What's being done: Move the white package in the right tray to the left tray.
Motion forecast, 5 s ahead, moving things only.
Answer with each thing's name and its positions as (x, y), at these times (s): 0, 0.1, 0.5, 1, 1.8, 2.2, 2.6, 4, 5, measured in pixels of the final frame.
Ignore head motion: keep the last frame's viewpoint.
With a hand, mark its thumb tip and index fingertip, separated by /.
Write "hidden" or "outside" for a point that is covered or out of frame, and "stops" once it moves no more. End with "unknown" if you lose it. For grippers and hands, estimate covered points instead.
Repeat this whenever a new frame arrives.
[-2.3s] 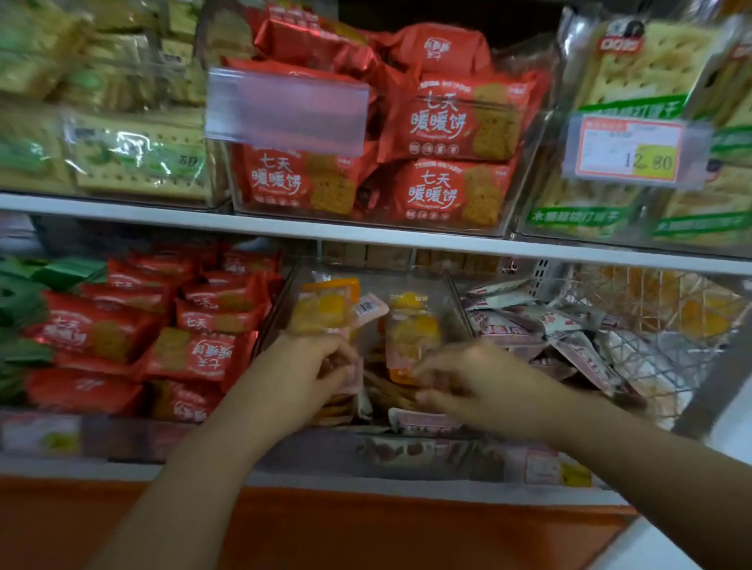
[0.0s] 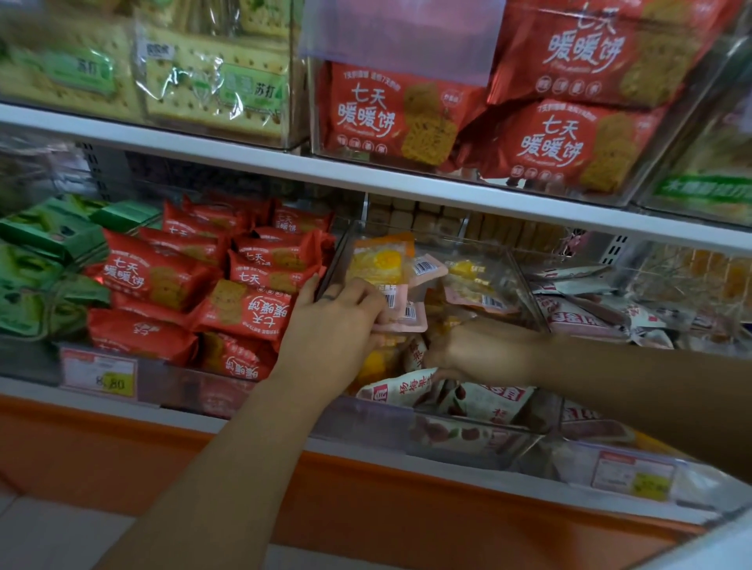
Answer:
bunch of white dried bayberry packets: hidden (452, 394) (474, 378) (605, 333) (638, 379) (638, 379) (638, 379) (638, 379) hidden
white dried bayberry packet: (464, 438) (464, 438) (464, 438) (464, 438) (464, 438) (464, 438) (464, 438) (692, 314) (691, 326)
left hand: (374, 346)/(371, 318) (374, 348)/(371, 320) (378, 329)/(381, 307) (398, 349)/(396, 321) (401, 349)/(400, 320) (401, 347)/(402, 317) (399, 345)/(401, 318) (479, 358)/(473, 327) (668, 389)/(673, 344)

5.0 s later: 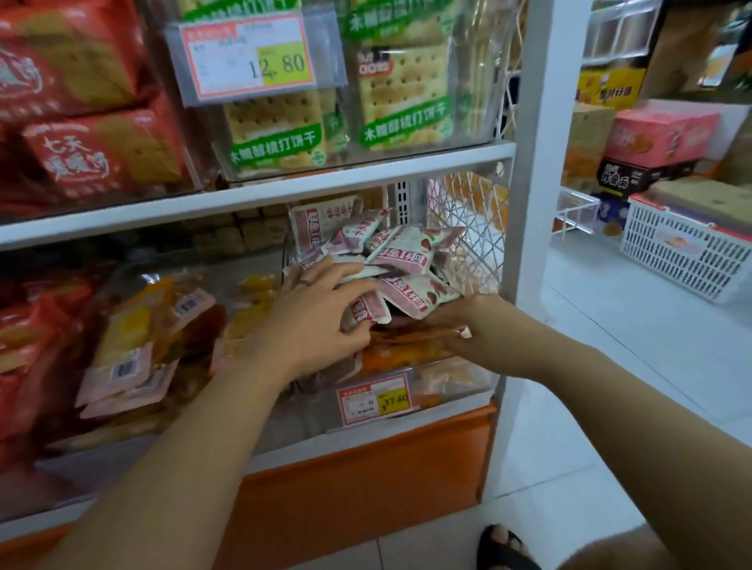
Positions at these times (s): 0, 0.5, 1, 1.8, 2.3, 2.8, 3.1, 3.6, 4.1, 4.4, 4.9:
bunch of orange dried mango packets: (399, 349) (397, 345) (376, 352) (372, 356) (319, 301) (183, 357) (209, 353) stops
bunch of orange dried mango packets: hidden hidden hidden hidden hidden hidden hidden hidden (388, 360) (406, 352) (403, 349)
left hand: (375, 317)/(385, 273) (382, 318)/(383, 275) (358, 336)/(380, 274) (352, 326)/(373, 274) (271, 288)/(308, 277) (143, 303)/(169, 300) (239, 330)/(256, 318) (405, 342)/(418, 330) (375, 333)/(398, 309) (375, 332)/(397, 306) (381, 342)/(394, 308)
right hand: (443, 337)/(411, 328) (408, 343)/(403, 340) (366, 373)/(361, 330) (388, 382)/(397, 366) (343, 312)/(340, 299) (241, 324)/(207, 272) (301, 307)/(283, 298) (419, 396)/(395, 353) (411, 391)/(380, 346) (424, 386)/(388, 360) (410, 343)/(400, 338)

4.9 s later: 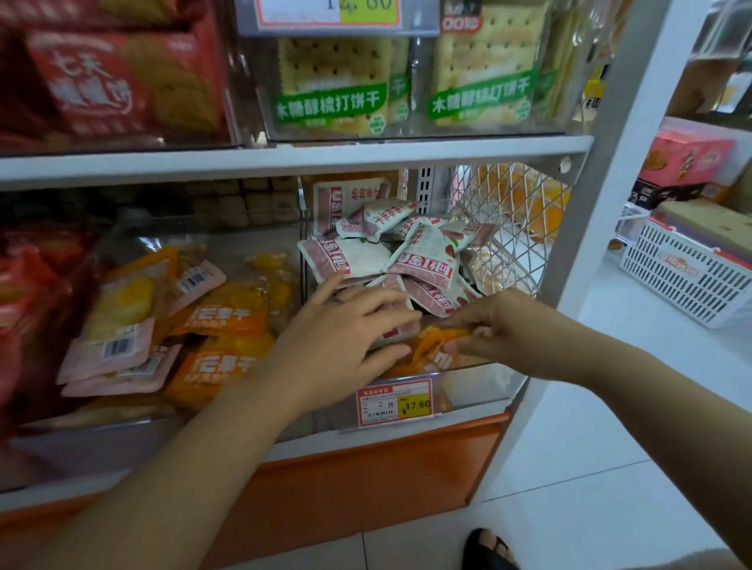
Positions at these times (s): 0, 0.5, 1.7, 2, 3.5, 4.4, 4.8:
bunch of orange dried mango packets: (432, 350) (321, 294) (215, 310) stops
bunch of orange dried mango packets: hidden hidden hidden hidden (402, 350) (381, 355) (379, 356)
left hand: (417, 341)/(427, 305) (323, 313)/(294, 259) (431, 339)/(448, 316) (403, 357)/(426, 310) (362, 338)/(403, 278) stops
right hand: (441, 345)/(428, 337) (329, 291)/(319, 252) (458, 324)/(454, 342) (443, 310)/(435, 332) (374, 327)/(366, 316) (375, 361)/(374, 341) (374, 352)/(362, 344)

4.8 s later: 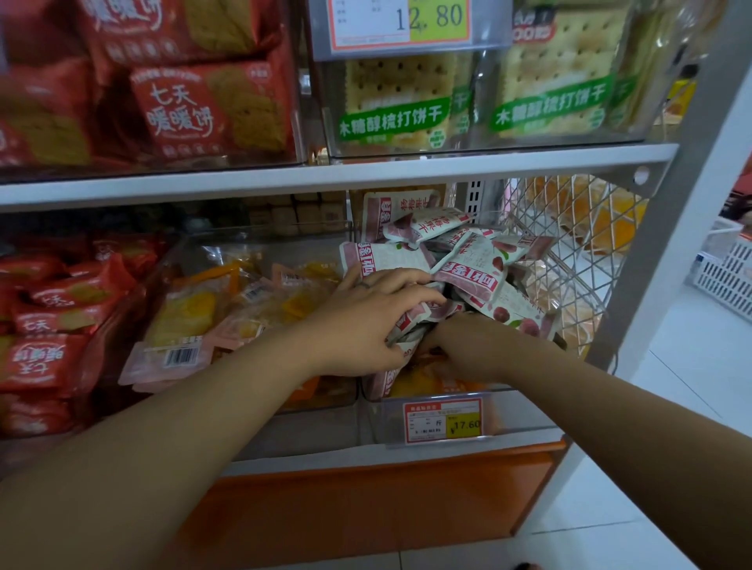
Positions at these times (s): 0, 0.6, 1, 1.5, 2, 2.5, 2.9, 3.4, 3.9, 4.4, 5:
bunch of orange dried mango packets: (425, 370) (444, 374) (503, 340) (407, 286) (255, 280) (245, 331) (227, 336) stops
white dried bayberry packet: hidden hidden hidden hidden hidden hidden hidden hidden (435, 333) (432, 306) (435, 312)
left hand: (408, 350)/(449, 292) (390, 331)/(420, 268) (418, 344)/(434, 300) (405, 312)/(378, 232) (187, 291)/(193, 251) (215, 315)/(229, 288) (290, 315)/(313, 291) (444, 382)/(435, 367) (419, 321)/(412, 328) (415, 283)/(416, 275) (394, 339)/(414, 312)
right hand: (420, 366)/(408, 357) (455, 350)/(433, 363) (511, 298)/(482, 301) (454, 247)/(425, 228) (298, 243)/(260, 218) (267, 306)/(240, 273) (415, 298)/(387, 297) (467, 361)/(444, 362) (502, 302)/(483, 319) (460, 340)/(452, 368) (443, 366)/(443, 378)

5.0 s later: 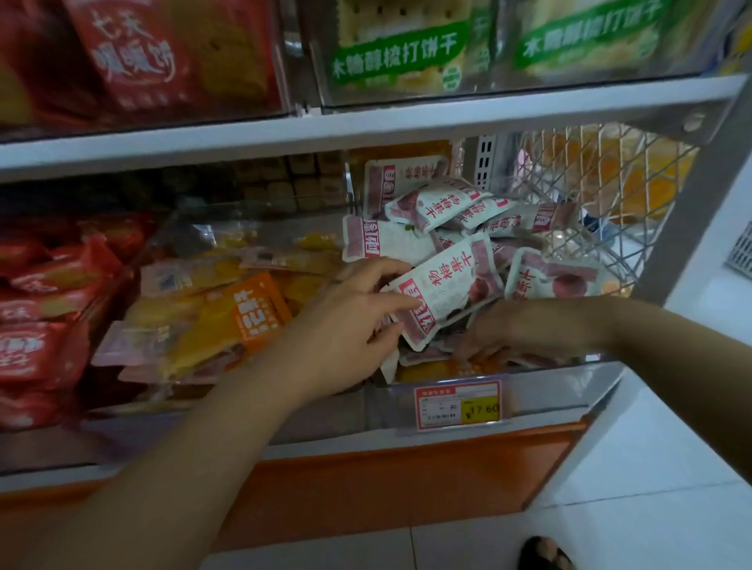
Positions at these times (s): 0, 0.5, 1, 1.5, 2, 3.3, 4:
bunch of orange dried mango packets: (444, 370) (444, 370) (444, 370) (435, 365) (449, 363) (381, 246) (222, 295)
left hand: (402, 319)/(424, 289) (395, 316)/(418, 278) (395, 315)/(416, 281) (392, 317)/(416, 284) (392, 313)/(414, 276) (377, 281)/(285, 161) (212, 276)/(187, 219)
right hand: (456, 347)/(455, 359) (432, 364)/(439, 358) (421, 383)/(412, 341) (448, 397)/(419, 356) (442, 369)/(427, 362) (405, 267)/(377, 194) (306, 299)/(288, 264)

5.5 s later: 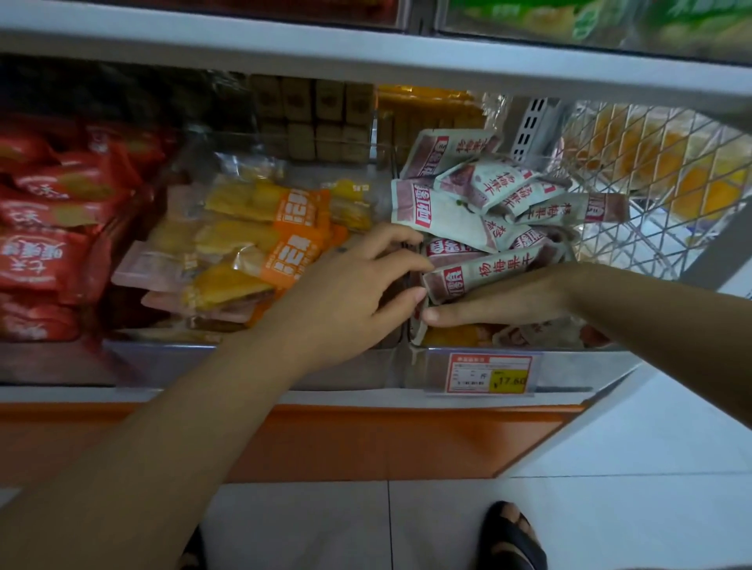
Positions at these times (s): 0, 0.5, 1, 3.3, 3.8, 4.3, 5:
orange dried mango packet: (458, 336) (480, 298) (504, 257) (305, 228) stops
orange dried mango packet: hidden hidden hidden (460, 334) (466, 334) (470, 340) (469, 279)
left hand: (423, 290)/(432, 263) (422, 290)/(443, 290) (438, 278)/(453, 243) (421, 284)/(430, 278) (420, 285)/(430, 282) (420, 286)/(429, 283) (441, 270)/(443, 246)

